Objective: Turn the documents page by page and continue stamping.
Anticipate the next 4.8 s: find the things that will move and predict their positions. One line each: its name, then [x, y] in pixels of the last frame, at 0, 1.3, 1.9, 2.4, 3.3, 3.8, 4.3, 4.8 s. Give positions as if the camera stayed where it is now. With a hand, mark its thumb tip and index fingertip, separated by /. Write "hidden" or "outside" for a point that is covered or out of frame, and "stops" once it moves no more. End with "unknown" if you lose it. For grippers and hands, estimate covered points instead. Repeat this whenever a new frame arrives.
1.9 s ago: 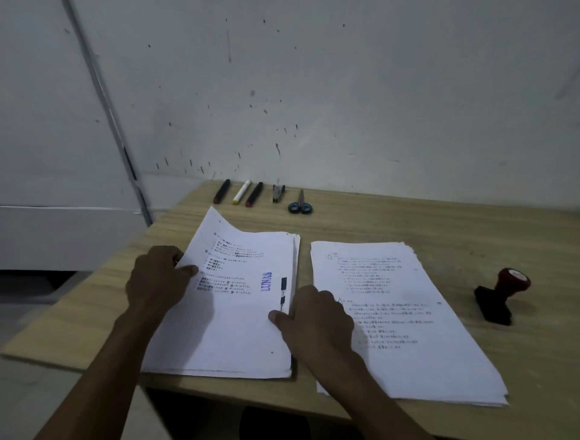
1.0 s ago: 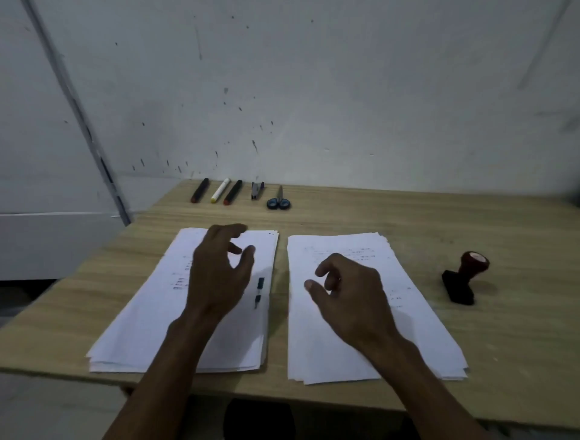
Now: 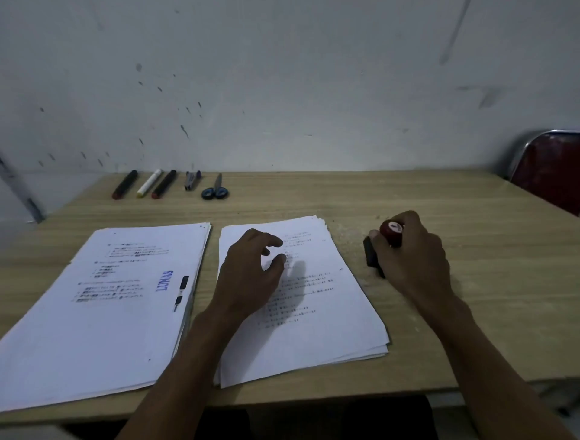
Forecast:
red-handled rubber stamp: [385, 241] [323, 247] [322, 247] [367, 244] [390, 247] stops
paper sheet with two numbered paragraphs: [292, 290] [292, 290] [292, 290] [292, 290] [292, 290] [292, 290] [290, 291] [286, 248]
left hand: [282, 255]/[282, 243] [295, 270]/[286, 254] [294, 272]/[285, 258] [290, 272]/[284, 266] [290, 274]/[283, 265] [288, 274]/[282, 265] [289, 274]/[282, 264] [247, 224]/[205, 205]
right hand: [374, 230]/[388, 225] [317, 247]/[328, 244] [317, 246]/[329, 242] [357, 236]/[373, 225] [374, 241]/[385, 234] [368, 265]/[393, 265] [343, 294]/[350, 293] [360, 259]/[360, 249]

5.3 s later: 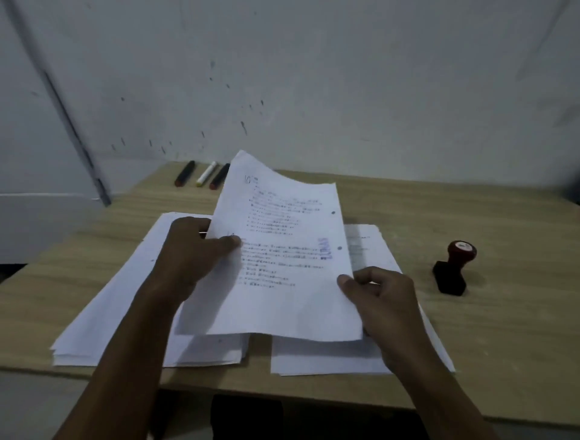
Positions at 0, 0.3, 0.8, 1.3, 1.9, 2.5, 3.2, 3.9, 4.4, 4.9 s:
red-handled rubber stamp: [455, 266] [455, 266] [455, 266] [455, 266] [455, 266] [455, 266] [454, 257] [396, 277] [392, 287] [392, 294]
paper sheet with two numbered paragraphs: [276, 254] [199, 278] [191, 283] stops
left hand: [240, 235]/[233, 230] [171, 257]/[154, 251] [160, 267]/[124, 244] [143, 273]/[137, 251] [184, 244]/[162, 222] [343, 265]/[345, 247] [354, 260]/[354, 247] [346, 274]/[342, 267] stops
right hand: [339, 276]/[341, 286] [247, 291]/[262, 300] [221, 288]/[245, 258] [215, 297]/[231, 276] [229, 290]/[249, 244] [453, 263]/[487, 251] [441, 243]/[457, 246] [386, 265]/[398, 260] [358, 240]/[376, 231] [354, 238]/[366, 245]

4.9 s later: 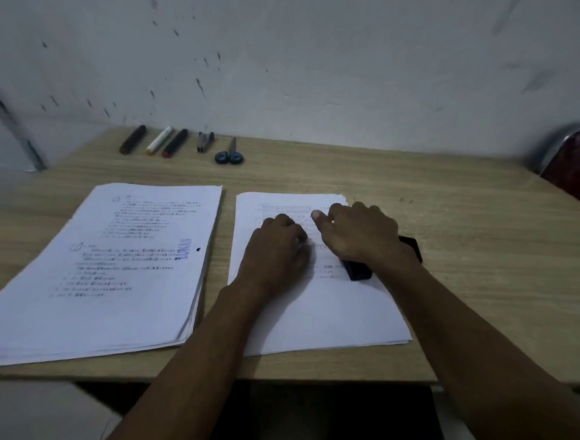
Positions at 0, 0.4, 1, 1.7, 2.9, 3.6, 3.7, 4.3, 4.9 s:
red-handled rubber stamp: [356, 265] [356, 265] [357, 257] [429, 232] [415, 229] stops
hole-punched paper sheet with underlined text: [314, 269] [314, 269] [314, 269] [314, 269] [314, 269] [314, 269] [314, 269] [313, 263] [320, 220]
left hand: [306, 244]/[306, 242] [305, 243]/[304, 238] [303, 244]/[303, 240] [304, 247]/[302, 244] [303, 247]/[301, 244] [304, 247]/[303, 245] [304, 247]/[303, 245] [303, 245]/[303, 248] [282, 209]/[246, 184]
right hand: [317, 208]/[332, 215] [317, 206]/[330, 219] [322, 189]/[335, 200] [418, 223]/[442, 214] [399, 240]/[427, 232] [356, 274]/[380, 259] [356, 276]/[377, 256] [372, 268]/[379, 274] [401, 242]/[390, 245]

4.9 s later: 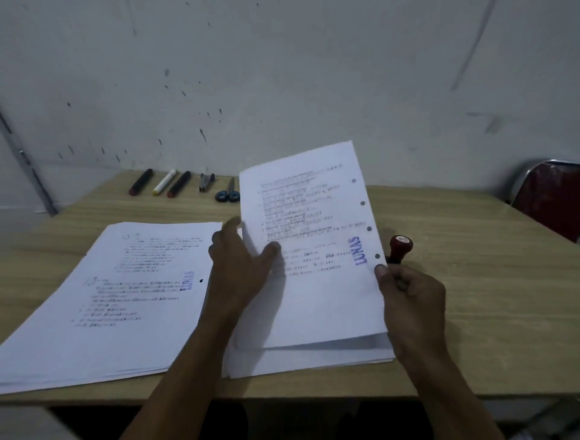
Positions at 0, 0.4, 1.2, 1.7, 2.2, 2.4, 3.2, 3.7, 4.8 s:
red-handled rubber stamp: [398, 251] [398, 251] [398, 251] [398, 251] [398, 251] [398, 251] [398, 251] [362, 250] [336, 256]
hole-punched paper sheet with underlined text: [308, 249] [251, 235] [141, 292] [136, 293] stops
left hand: [274, 241]/[242, 220] [212, 227]/[206, 230] [106, 277]/[73, 259] [104, 281]/[80, 271] [112, 270]/[79, 254] [154, 251]/[136, 233] [302, 257]/[301, 245] [303, 261]/[297, 249] [302, 272]/[296, 262]
right hand: [378, 267]/[368, 270] [318, 261]/[321, 280] [178, 302]/[197, 288] [163, 311]/[179, 300] [161, 310]/[183, 283] [202, 288]/[221, 262] [380, 247]/[403, 228] [354, 240]/[363, 238] [332, 255]/[344, 247]

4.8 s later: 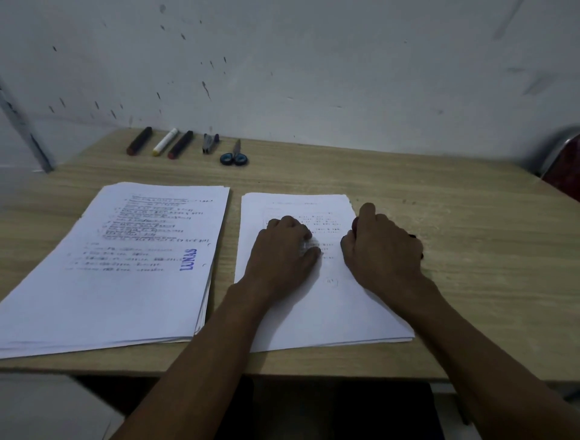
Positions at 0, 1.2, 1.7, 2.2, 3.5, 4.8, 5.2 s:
red-handled rubber stamp: [355, 228] [434, 227] [418, 224] [418, 225] [410, 227] stops
paper sheet with circled score: [322, 268] [322, 268] [322, 268] [322, 268] [322, 268] [249, 214] [150, 254]
left hand: [317, 244]/[310, 233] [316, 249]/[308, 242] [316, 249]/[309, 242] [315, 250]/[308, 242] [317, 248]/[310, 243] [196, 202]/[193, 203] [98, 228]/[74, 216]
right hand: [352, 226]/[364, 218] [426, 215]/[444, 212] [406, 216]/[419, 209] [404, 215]/[416, 211] [381, 254]/[400, 255] [318, 228]/[320, 238] [201, 253]/[211, 251]

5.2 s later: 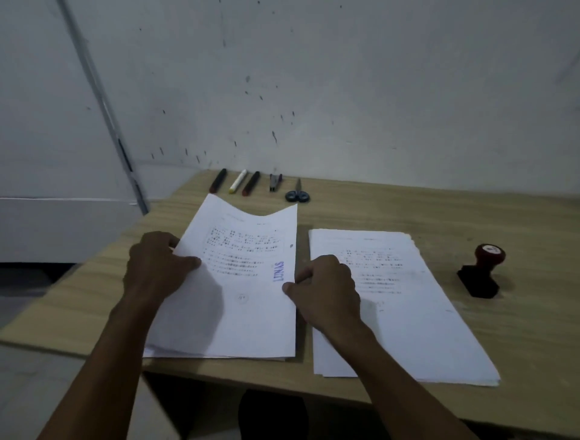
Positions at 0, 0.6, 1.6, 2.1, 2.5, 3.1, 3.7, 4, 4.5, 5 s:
red-handled rubber stamp: [483, 269] [483, 269] [483, 269] [485, 262] [455, 264] [426, 276] [425, 268] [425, 268] [435, 279] [504, 265]
paper sheet with circled score: [237, 279] [234, 283] [225, 281] stops
left hand: [200, 256]/[182, 245] [200, 261]/[181, 248] [370, 271]/[367, 254] [388, 272]/[384, 260] [396, 279]/[389, 266] [398, 284]/[389, 285] stops
right hand: [284, 281]/[292, 280] [270, 286]/[283, 268] [456, 269]/[484, 256] [468, 252]/[488, 251] [444, 254]/[459, 252] [417, 266]/[433, 261] [418, 264]/[435, 264] [421, 264]/[437, 265] [428, 266]/[440, 266] [493, 256]/[501, 257]

